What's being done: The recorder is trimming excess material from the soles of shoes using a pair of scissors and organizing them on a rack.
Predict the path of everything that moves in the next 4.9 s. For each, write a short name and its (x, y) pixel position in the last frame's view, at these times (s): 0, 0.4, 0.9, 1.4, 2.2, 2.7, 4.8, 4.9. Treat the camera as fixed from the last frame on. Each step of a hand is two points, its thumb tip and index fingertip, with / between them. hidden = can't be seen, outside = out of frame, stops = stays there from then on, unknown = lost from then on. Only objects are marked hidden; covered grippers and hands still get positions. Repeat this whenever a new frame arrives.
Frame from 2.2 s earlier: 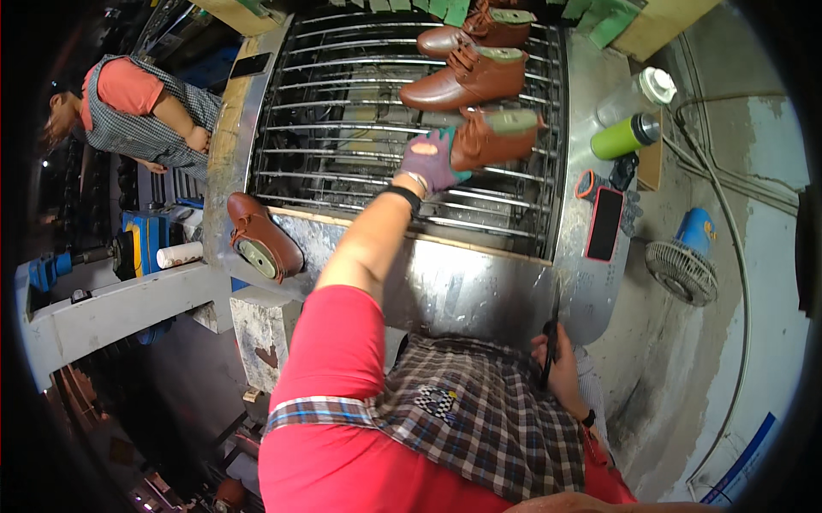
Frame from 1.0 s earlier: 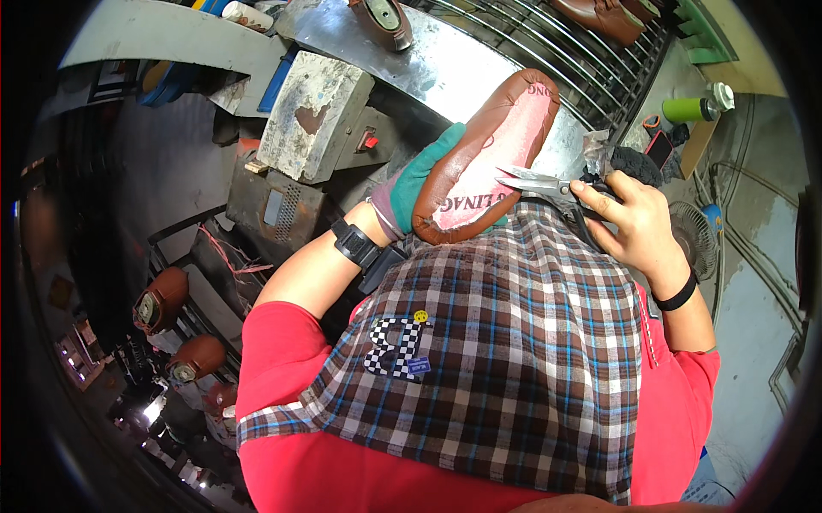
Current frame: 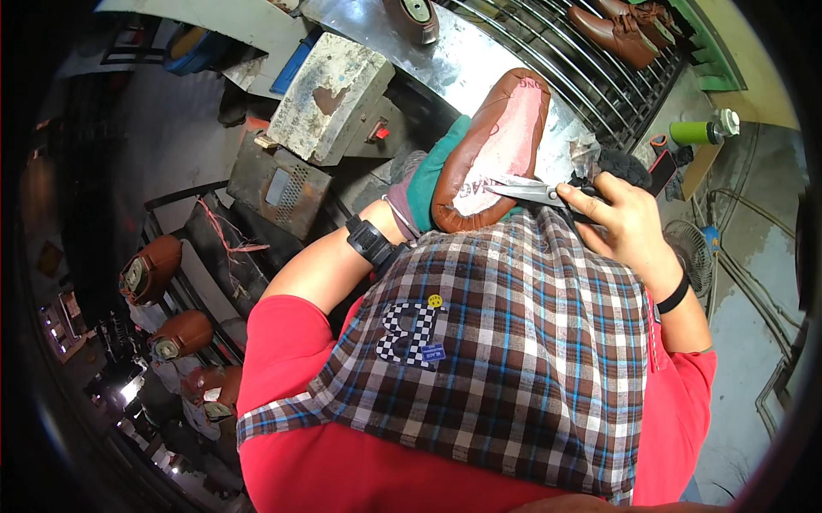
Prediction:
metal scissors with black handles: (546, 192) (551, 198) (557, 202) (541, 189) (588, 171) (301, 285) (661, 148) (642, 155)
brown leather shoe: (493, 151) (495, 157) (500, 161) (494, 150) (510, 152) (192, 396) hidden hidden
brown leather shoe: (414, 17) (414, 17) (414, 17) (414, 17) (414, 17) (414, 17) (624, 152) (620, 162)
left hand: (499, 151)/(525, 126) (516, 201)/(530, 133) (517, 213)/(536, 135) (515, 174)/(523, 130) (452, 188)/(394, 93) (266, 429)/(223, 424) (574, 131)/(575, 123) (598, 165)/(592, 146)
right hand: (585, 220)/(564, 189) (597, 218)/(568, 193) (609, 224)/(576, 198) (551, 204)/(548, 164) (560, 146)/(515, 131) (295, 294)/(276, 275) (661, 150)/(641, 131) (642, 158)/(623, 142)

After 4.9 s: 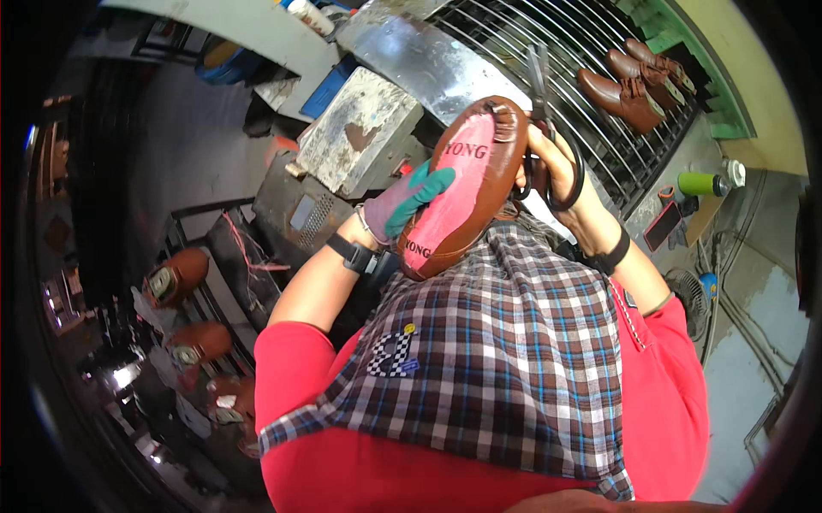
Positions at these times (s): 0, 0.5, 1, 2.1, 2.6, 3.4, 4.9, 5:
metal scissors with black handles: (545, 126) (560, 199) (576, 206) (565, 228) (559, 223) (561, 220) (363, 159) (342, 169)
brown leather shoe: (462, 187) (462, 219) (469, 222) (469, 231) (468, 230) (462, 230) (257, 291) (244, 311)
left hand: (462, 195)/(476, 159) (478, 211)/(477, 178) (485, 216)/(478, 178) (484, 226)/(488, 184) (491, 229)/(490, 189) (486, 227)/(488, 187) (285, 253)/(226, 244) (274, 260)/(216, 256)
right hand: (539, 133)/(518, 124) (590, 238)/(575, 197) (618, 241)/(589, 208) (616, 254)/(577, 224) (590, 253)/(570, 218) (606, 246)/(575, 216) (382, 234)/(367, 165) (363, 243)/(347, 170)

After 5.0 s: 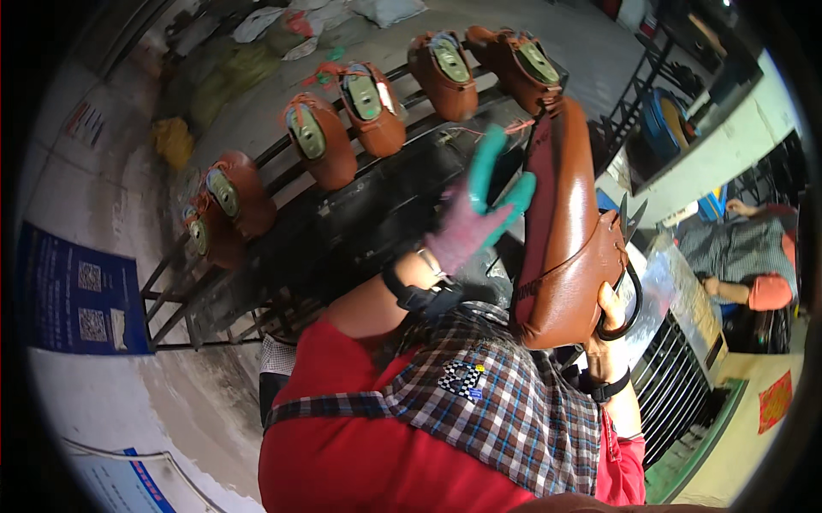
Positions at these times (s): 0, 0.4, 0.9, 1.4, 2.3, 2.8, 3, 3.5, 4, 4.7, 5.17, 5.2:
metal scissors with black handles: (627, 250) (610, 224) (551, 171) (370, 114) (542, 64) (560, 318) (555, 402) (514, 421) (599, 380) (585, 334) (566, 334) (567, 333)
brown leather shoe: (320, 141) (326, 147) (283, 171) (273, 170) stops
brown leather shoe: (565, 224) (529, 204) (442, 184) (302, 135) (417, 63) (333, 190) stops
brown leather shoe: (671, 342) (671, 342) (671, 342) (671, 342) (671, 342) (671, 342) (671, 342) (643, 277) (673, 246) (566, 274) (553, 278) (553, 276)
brown leather shoe with white tag: (372, 109) (372, 109) (372, 109) (372, 109) (434, 79) (259, 178) stops
brown leather shoe: (444, 74) (444, 74) (444, 74) (444, 74) (481, 57) (276, 138) stops
left hand: (515, 204)/(491, 138) (352, 148)/(296, 145) (292, 177)/(240, 179) (383, 179)/(324, 162) (418, 156)/(371, 128) (487, 223)/(491, 183) (575, 265)/(598, 229) (603, 292)/(612, 262) (624, 235)/(627, 245) (540, 282)/(552, 294) stops
right hand: (609, 287)/(600, 241) (593, 250)/(578, 203) (525, 203)/(505, 155) (374, 146)/(381, 108) (539, 74)/(561, 54) (551, 328)/(567, 312) (547, 400)/(565, 401) (507, 416)/(517, 420) (585, 379)/(620, 367) (592, 373)/(598, 333) (570, 368)/(579, 329) (568, 367)/(577, 329)

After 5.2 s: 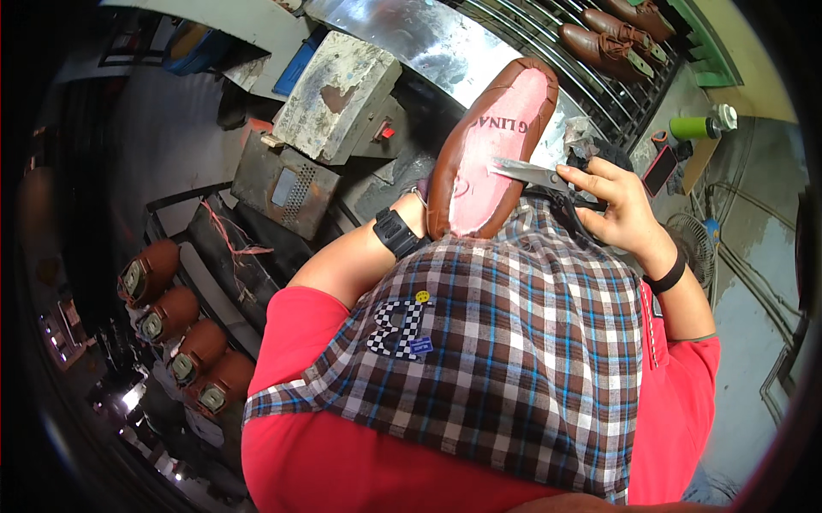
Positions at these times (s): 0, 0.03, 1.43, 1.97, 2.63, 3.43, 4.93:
metal scissors with black handles: (555, 180) (556, 177) hidden (621, 91) (372, 109) (163, 177) (607, 198)
brown leather shoe: (193, 340) (193, 340) (193, 340) (193, 340) (177, 271) (171, 211) hidden
brown leather shoe: (493, 147) (491, 149) (541, 118) (537, 75) (144, 326) (172, 322) hidden
brown leather shoe: (606, 53) (606, 53) (606, 53) hidden hidden hidden (616, 36)
left hand: (487, 149)/(514, 146) (482, 149)/(510, 145) (496, 139)/(512, 62) (501, 176)/(496, 108) (221, 291)/(192, 290) (218, 360)/(208, 342) (581, 70)/(575, 24)
right hand: (586, 208)/(564, 167) (583, 207)/(562, 167) (580, 90)/(527, 104) (621, 137)/(571, 79) (375, 155)/(361, 100) (171, 200)/(166, 161) (600, 209)/(611, 195)

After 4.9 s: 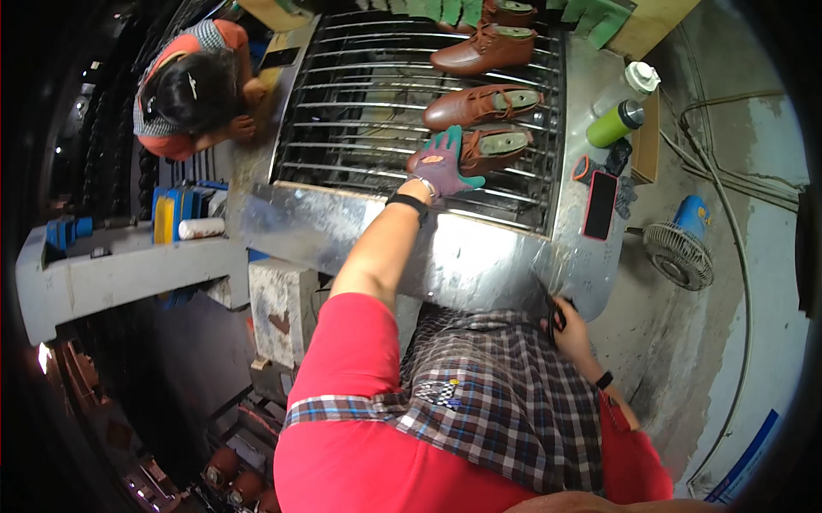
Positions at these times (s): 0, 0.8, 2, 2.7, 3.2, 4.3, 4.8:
metal scissors with black handles: (550, 305) (425, 367) (398, 402) (390, 409) (388, 416) (397, 396) (443, 364)
brown leather shoe: (473, 151) (325, 337) (349, 391) (351, 389) (331, 414) (335, 412) (276, 455)
left hand: (479, 183)/(455, 129) (312, 316)/(341, 305) (359, 377)/(379, 358) (359, 368)/(385, 351) (348, 380)/(370, 376) (379, 383)/(387, 356) (307, 394)/(312, 350)
right hand: (543, 322)/(555, 298) (457, 379)/(414, 362) (436, 413)/(395, 406) (442, 416)/(384, 418) (438, 420)/(380, 423) (440, 402)/(395, 398) (430, 354)/(421, 342)

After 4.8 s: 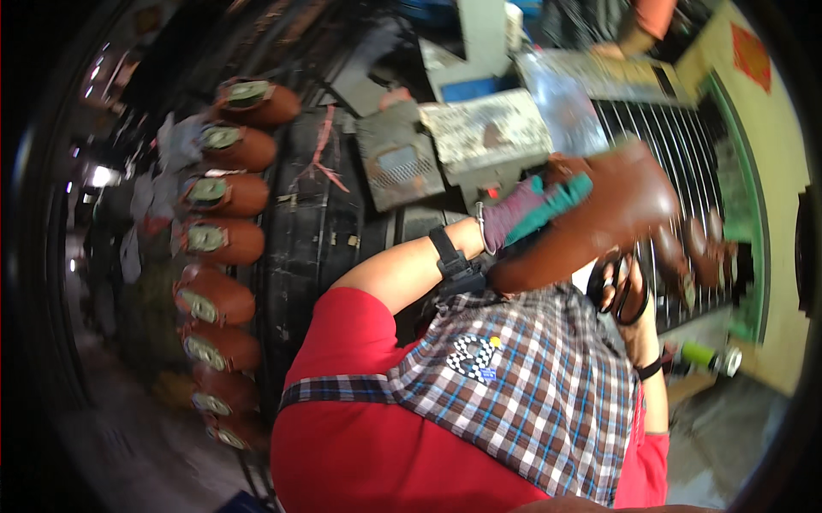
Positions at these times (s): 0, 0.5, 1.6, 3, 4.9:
metal scissors with black handles: (619, 282) (580, 212) (572, 269) (633, 263) (582, 261)
brown leather shoe: (593, 215) (502, 232) (293, 246) stops
brown leather shoe: (670, 256) (670, 256) (670, 256) (668, 178) (550, 230)
left hand: (582, 203)/(590, 184) (499, 271)/(474, 213) (338, 210)/(298, 206) (634, 215)/(642, 173) (542, 247)/(557, 221)
right hand: (630, 268)/(612, 257) (546, 202)/(521, 201) (565, 259)/(561, 260) (627, 263)/(641, 255) (609, 281)/(593, 255)

